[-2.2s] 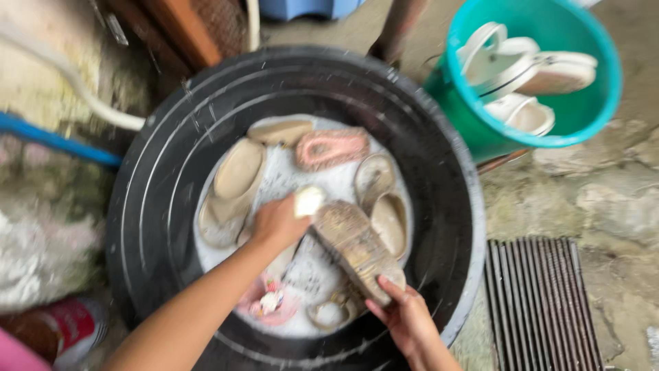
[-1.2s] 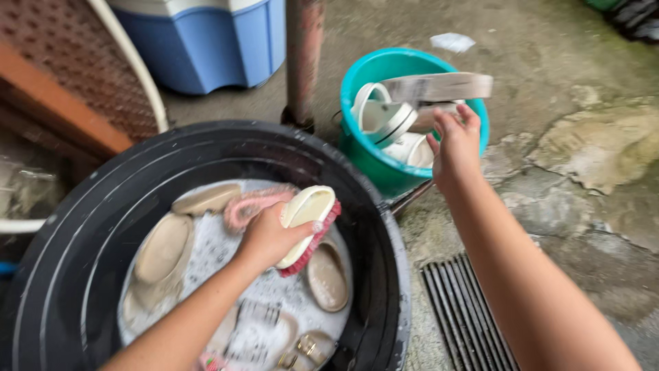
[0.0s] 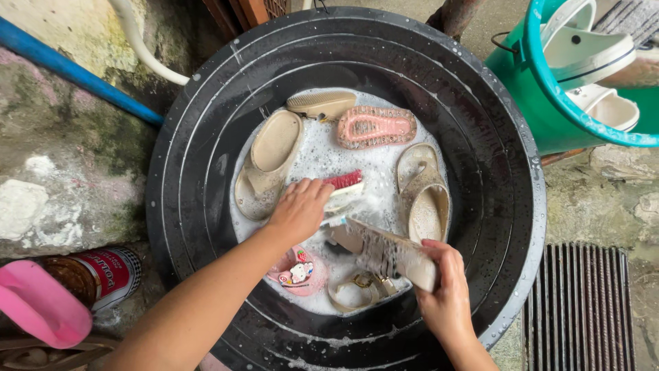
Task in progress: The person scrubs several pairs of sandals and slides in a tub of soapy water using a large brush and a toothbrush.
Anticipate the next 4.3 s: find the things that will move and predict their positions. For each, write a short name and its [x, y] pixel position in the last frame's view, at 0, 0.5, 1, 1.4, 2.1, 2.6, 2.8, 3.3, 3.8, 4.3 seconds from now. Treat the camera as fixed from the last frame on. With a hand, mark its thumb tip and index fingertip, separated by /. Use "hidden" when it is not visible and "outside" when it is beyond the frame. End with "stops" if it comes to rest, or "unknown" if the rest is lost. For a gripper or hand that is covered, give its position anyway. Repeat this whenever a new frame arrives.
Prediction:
cream scrub brush with red bristles: [342, 192] [327, 177] [374, 204] [390, 261] [405, 235] [315, 196] [371, 212] [424, 270] [414, 242] [346, 215]
taupe slide with black-striped strap: [383, 254] [380, 259] [382, 263] [387, 274] [381, 268] [389, 255] [398, 260] [382, 235] [402, 269] [405, 245]
left hand: [318, 209]/[327, 190] [315, 199]/[322, 185] [378, 210]/[366, 199] [388, 288]/[392, 243] [410, 266]/[410, 225] [316, 214]/[316, 174] [374, 242]/[370, 193] [420, 303]/[432, 252] [408, 261]/[412, 219] [366, 222]/[356, 180]
right hand: [412, 274]/[424, 251] [416, 281]/[424, 269] [407, 288]/[416, 261] [409, 290]/[414, 259] [404, 287]/[414, 259] [407, 305]/[427, 258] [414, 298]/[428, 269] [421, 294]/[426, 264] [422, 297]/[427, 269] [416, 277]/[431, 247]

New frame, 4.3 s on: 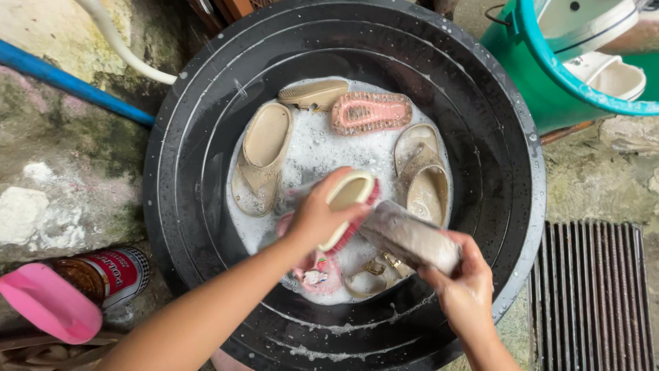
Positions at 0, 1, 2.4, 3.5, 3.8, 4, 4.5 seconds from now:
cream scrub brush with red bristles: [348, 208] [346, 228] [385, 181] [364, 217] [447, 226] [378, 217] [382, 212]
taupe slide with black-striped strap: [409, 237] [414, 213] [378, 219] [427, 237] [432, 252] [435, 236] [430, 239]
left hand: [369, 215]/[357, 172] [365, 229]/[350, 187] [384, 210]/[386, 156] [383, 233]/[381, 191] [446, 259]/[455, 210] [394, 229]/[383, 191] [402, 218]/[392, 198]
right hand: [422, 268]/[437, 238] [429, 231]/[441, 187] [368, 222]/[369, 198] [464, 253]/[464, 236] [462, 253]/[469, 228] [463, 260]/[470, 231] [445, 253]/[458, 235]

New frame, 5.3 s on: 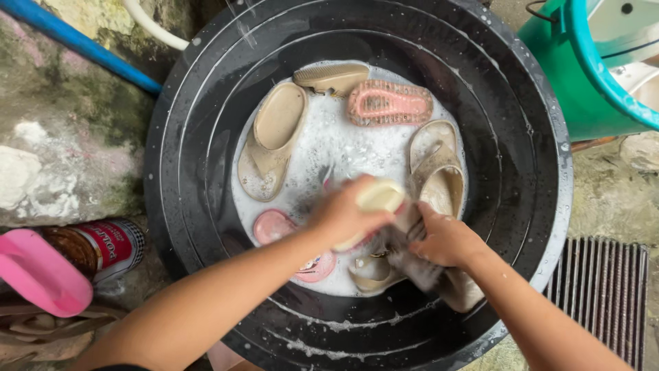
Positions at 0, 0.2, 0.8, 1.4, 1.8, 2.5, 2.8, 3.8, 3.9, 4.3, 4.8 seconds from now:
cream scrub brush with red bristles: [375, 206] [373, 172] [355, 166] [392, 163] [404, 146] [400, 179] [397, 186] [412, 216] [345, 198] [365, 193] [346, 191]
taupe slide with black-striped strap: [424, 260] [394, 248] [383, 215] [369, 222] [362, 200] [421, 210] [448, 206] [427, 245] [409, 236] stops
left hand: [387, 218]/[375, 185] [386, 193]/[374, 161] [379, 165]/[365, 121] [388, 195]/[387, 147] [396, 186]/[410, 127] [420, 201]/[421, 150] [412, 207]/[409, 164] [422, 244]/[415, 210] [375, 202]/[354, 183] [383, 199]/[366, 185] [369, 190]/[348, 166]
right hand: [410, 246]/[418, 200] [389, 243]/[412, 195] [376, 220]/[412, 180] [359, 219]/[383, 176] [368, 199]/[373, 167] [429, 208]/[445, 177] [461, 225]/[486, 201] [429, 279]/[486, 220] [425, 286]/[468, 224] [427, 292]/[444, 236] [427, 289]/[446, 238]

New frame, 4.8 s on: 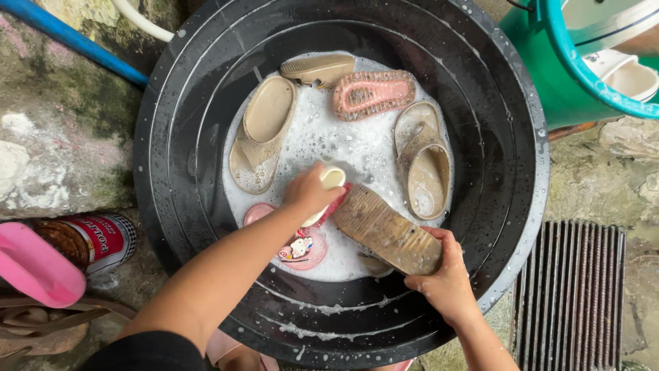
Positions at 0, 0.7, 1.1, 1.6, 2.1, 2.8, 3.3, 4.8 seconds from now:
cream scrub brush with red bristles: [327, 191] [395, 222] [399, 208] [383, 203] [310, 152] [374, 191] [342, 173] [347, 207]
taupe slide with black-striped strap: [387, 230] [406, 239] [406, 237] [405, 240] [374, 216] [384, 225] [375, 223] [358, 216]
left hand: [350, 188]/[329, 166] [393, 248]/[398, 203] [405, 231]/[398, 192] [401, 222]/[382, 184] [312, 181]/[303, 138] [371, 211]/[377, 171] [345, 187]/[341, 148] [355, 227]/[351, 182]
right hand: [409, 281]/[425, 230] [405, 266]/[434, 225] [407, 264]/[431, 223] [429, 243]/[432, 234] [404, 259]/[401, 229] [396, 249]/[398, 236] [392, 254]/[392, 241] [394, 236]/[376, 233]

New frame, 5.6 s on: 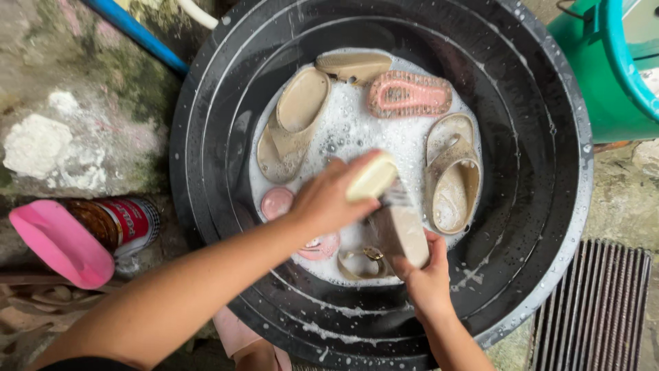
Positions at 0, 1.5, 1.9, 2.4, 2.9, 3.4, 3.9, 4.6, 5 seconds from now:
cream scrub brush with red bristles: [371, 179] [394, 227] [339, 157] [390, 151] [424, 198] [412, 162] [466, 196] [479, 201] [441, 197]
taupe slide with black-striped strap: [397, 222] [384, 204] [378, 221] [411, 197] [394, 170] [398, 215] [443, 236] [403, 244] [403, 239]
left hand: [370, 211]/[377, 157] [386, 249]/[402, 200] [353, 147]/[341, 122] [404, 169]/[390, 119] [411, 226]/[427, 176] [397, 193]/[404, 152] [460, 229]/[452, 179] [474, 230]/[470, 182] [443, 228]/[440, 184]
right hand: [396, 259]/[416, 234] [389, 276]/[412, 230] [396, 278]/[399, 230] [408, 214]/[425, 184] [388, 208]/[405, 184] [405, 235]/[419, 199] [461, 229]/[468, 204] [427, 227]/[434, 201] [424, 222]/[485, 179]

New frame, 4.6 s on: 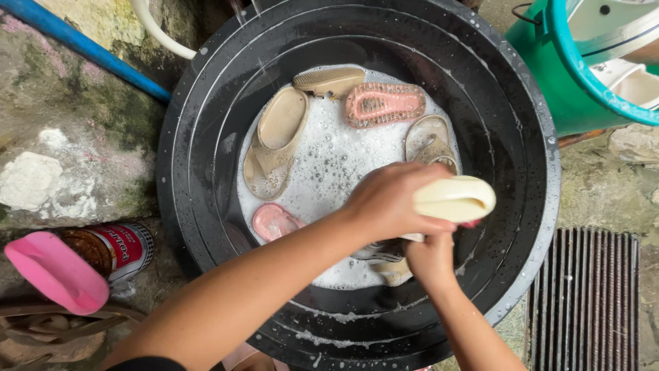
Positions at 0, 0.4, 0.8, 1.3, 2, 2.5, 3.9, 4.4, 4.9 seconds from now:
cream scrub brush with red bristles: [453, 200] [417, 198] [327, 165] [382, 203] [415, 211] [444, 245] [362, 207] [328, 163] [346, 202]
taupe slide with black-striped strap: [389, 247] [387, 242] [407, 226] [411, 245] [405, 247] [383, 227] [405, 241] [385, 245] [397, 246]
left hand: [450, 228]/[443, 183] [421, 228]/[416, 186] [335, 185]/[323, 152] [394, 225]/[394, 189] [419, 247]/[426, 209] [439, 265]/[437, 226] [376, 215]/[365, 185] [332, 179]/[324, 147] [368, 212]/[355, 184]
right hand: [411, 229]/[416, 204] [407, 224]/[461, 179] [440, 237]/[463, 202] [440, 262]/[447, 241] [469, 243]/[436, 232] [476, 241]/[431, 229] [424, 271]/[434, 239] [406, 289]/[404, 254] [404, 294]/[440, 241]

